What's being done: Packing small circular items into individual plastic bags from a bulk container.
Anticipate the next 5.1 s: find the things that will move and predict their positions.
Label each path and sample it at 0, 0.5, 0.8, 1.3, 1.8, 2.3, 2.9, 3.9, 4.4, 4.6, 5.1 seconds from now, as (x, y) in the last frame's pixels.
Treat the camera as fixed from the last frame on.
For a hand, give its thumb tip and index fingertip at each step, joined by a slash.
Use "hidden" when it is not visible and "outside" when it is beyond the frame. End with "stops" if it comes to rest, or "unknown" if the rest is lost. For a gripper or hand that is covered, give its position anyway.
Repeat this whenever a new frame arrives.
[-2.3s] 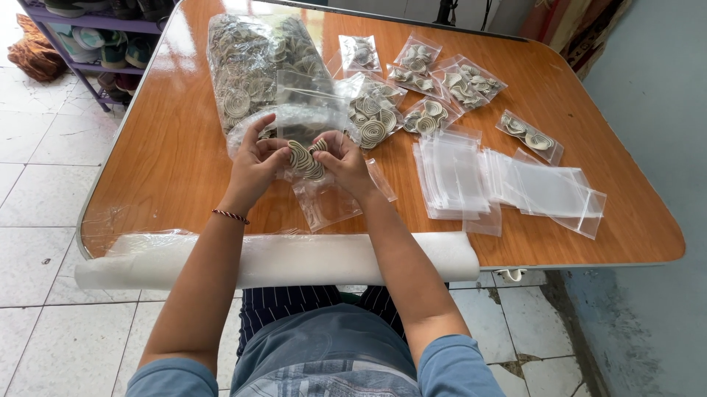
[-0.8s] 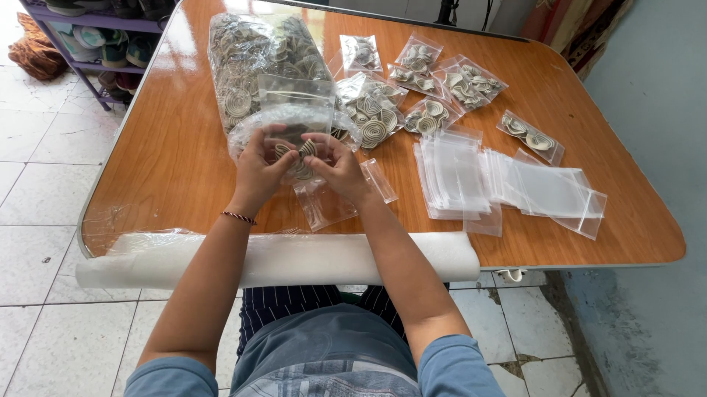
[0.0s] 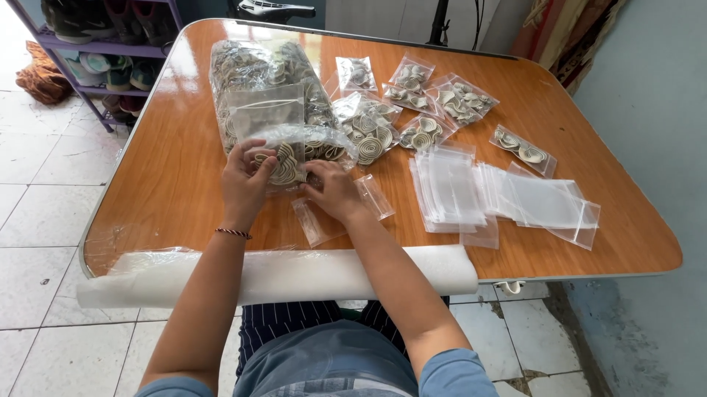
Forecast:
small clear zip bag with spiral crackers: (272, 137) (279, 145) (281, 146) (277, 146) (278, 148) (295, 160) (299, 160) (300, 161) stops
round spiral-striped cracker: hidden hidden (305, 170) (319, 155) (317, 153) (353, 138) (344, 146) (341, 150) (327, 156) (328, 149) (320, 161)
left hand: (275, 158)/(264, 143) (281, 168)/(274, 152) (277, 171)/(275, 154) (273, 170)/(269, 149) (274, 170)/(271, 152) (279, 179)/(275, 163) (278, 181)/(275, 159) (278, 179)/(274, 161) (285, 183)/(279, 173) (286, 183)/(279, 174) (287, 184)/(282, 169)
right hand: (303, 188)/(302, 170) (305, 187)/(305, 175) (310, 172)/(311, 167) (333, 154)/(328, 152) (326, 157)/(327, 150) (350, 146)/(361, 133) (338, 150)/(344, 136) (339, 154)/(339, 145) (335, 153)/(327, 145) (337, 154)/(341, 143) (335, 151)/(330, 153)

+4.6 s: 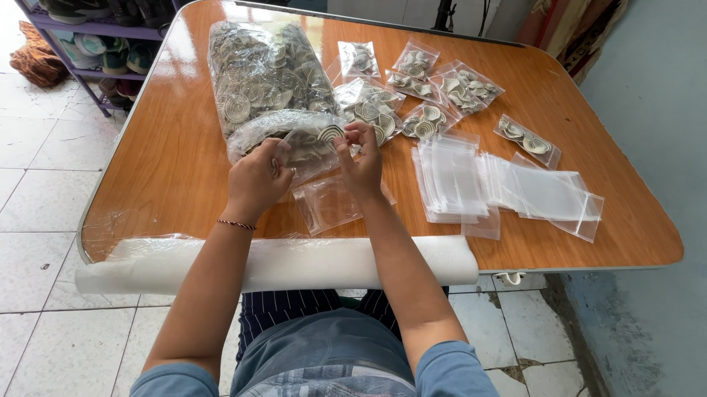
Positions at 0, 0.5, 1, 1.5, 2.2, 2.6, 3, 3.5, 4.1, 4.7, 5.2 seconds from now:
small clear zip bag with spiral crackers: (303, 150) (303, 152) (304, 153) (303, 154) (304, 161) (305, 162) (303, 160) (302, 160) (286, 141) (270, 127) (274, 129)
round spiral-striped cracker: (330, 135) (322, 147) (319, 151) (316, 151) (318, 157) (321, 161) (317, 160) (316, 164) (300, 152) (286, 138) (290, 140)
left hand: (288, 170)/(281, 160) (288, 170)/(284, 155) (288, 171)/(286, 153) (289, 170)/(287, 156) (294, 175)/(299, 155) (296, 172)/(300, 153) (297, 169)/(299, 154) (301, 172)/(299, 158) (293, 168)/(291, 144) (275, 150)/(273, 128) (281, 154)/(279, 128)
right hand: (340, 140)/(344, 129) (338, 137)/(333, 139) (334, 140)/(333, 145) (335, 139)/(333, 134) (324, 149)/(321, 146) (326, 144)/(321, 144) (328, 140)/(325, 134) (320, 146)/(317, 143) (364, 130)/(334, 133) (330, 142)/(322, 150) (306, 161)/(315, 163)

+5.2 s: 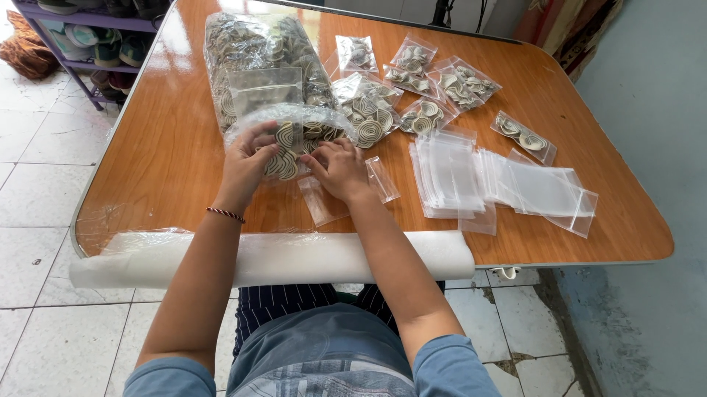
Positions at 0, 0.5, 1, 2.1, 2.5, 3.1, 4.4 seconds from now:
small clear zip bag with spiral crackers: (272, 124) (275, 124) (272, 127) (278, 125) (278, 126) (275, 123) (290, 135)
small bunch of spiral-striped crackers: hidden hidden hidden hidden hidden (317, 132) (349, 127)
right hand: (303, 156)/(312, 159) (305, 156)/(313, 159) (305, 153)/(320, 161) (312, 161)/(313, 149) (317, 152)/(317, 147) (329, 145)/(322, 126) (345, 129)/(356, 127)

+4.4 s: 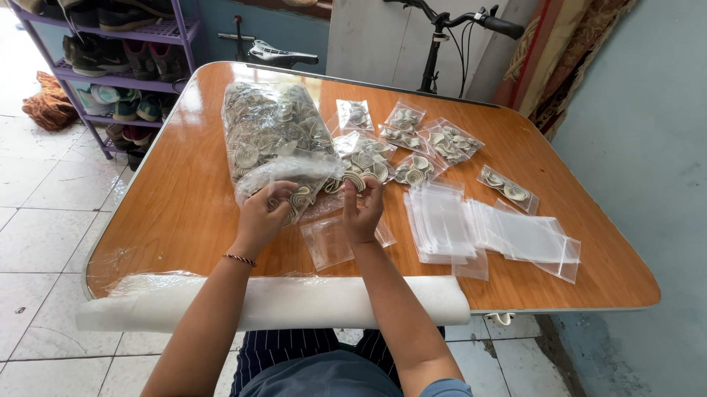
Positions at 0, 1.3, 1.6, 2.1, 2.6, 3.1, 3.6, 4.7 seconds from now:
small clear zip bag with spiral crackers: (300, 187) (310, 192) (311, 194) stops
small bunch of spiral-striped crackers: (353, 181) (340, 183) (334, 186) (333, 183) (332, 181) (330, 182) (333, 185) (318, 195)
left hand: (286, 207)/(295, 186) (292, 208)/(289, 201) (293, 211)/(292, 201) (294, 213)/(293, 200) (295, 214)/(297, 195) stops
right hand: (350, 183)/(359, 181) (339, 185)/(338, 181) (340, 192)/(332, 182) (342, 185)/(341, 183) (339, 183)/(344, 180) (337, 184)/(345, 176) (345, 183)/(345, 184) (332, 193)/(333, 192)

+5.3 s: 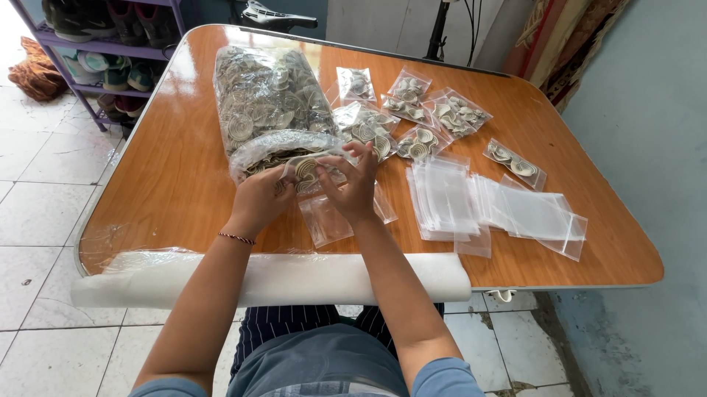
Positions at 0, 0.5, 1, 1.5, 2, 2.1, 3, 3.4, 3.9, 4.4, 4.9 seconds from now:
small bunch of spiral-striped crackers: (307, 169) (307, 171) (304, 172) (306, 172) (310, 176) (310, 176) (298, 162) (294, 171) (304, 179) (304, 180) (314, 183)
left hand: (293, 187)/(292, 176) (294, 188)/(292, 175) (297, 187)/(287, 183) (302, 188)/(297, 176) (303, 191)/(298, 179) (303, 190)/(298, 178) (299, 173)/(295, 153) (296, 174)/(298, 155) (306, 182)/(308, 164) (307, 182)/(307, 168) (308, 180)/(311, 170)
right hand: (318, 170)/(322, 161) (315, 173)/(317, 162) (315, 175)/(316, 165) (312, 177)/(320, 163) (318, 174)/(320, 168) (320, 174)/(320, 169) (310, 172)/(316, 155) (302, 177)/(309, 164) (302, 182)/(309, 170) stops

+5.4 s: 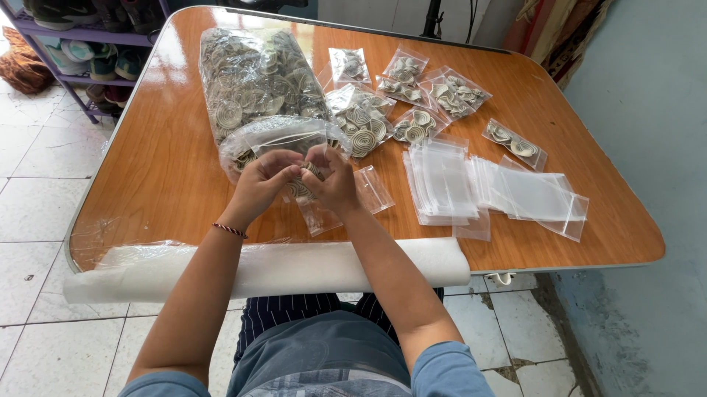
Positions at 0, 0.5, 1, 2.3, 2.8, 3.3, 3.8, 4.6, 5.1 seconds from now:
small clear zip bag with spiral crackers: (295, 163) (294, 159) (298, 161) (301, 143) (288, 137) (292, 147) (288, 136) (289, 142) (294, 152)
small bunch of spiral-striped crackers: (309, 171) (306, 170) (306, 169) (305, 158) (291, 155) (295, 164) (294, 153) (294, 153) (294, 162)
right hand: (300, 171)/(304, 162) (298, 172)/(304, 162) (297, 172)/(304, 160) (323, 146)/(316, 143) (306, 161)/(308, 150) (296, 174)/(301, 162) (298, 168)/(299, 158) (297, 169)/(298, 162) (299, 167)/(303, 163)

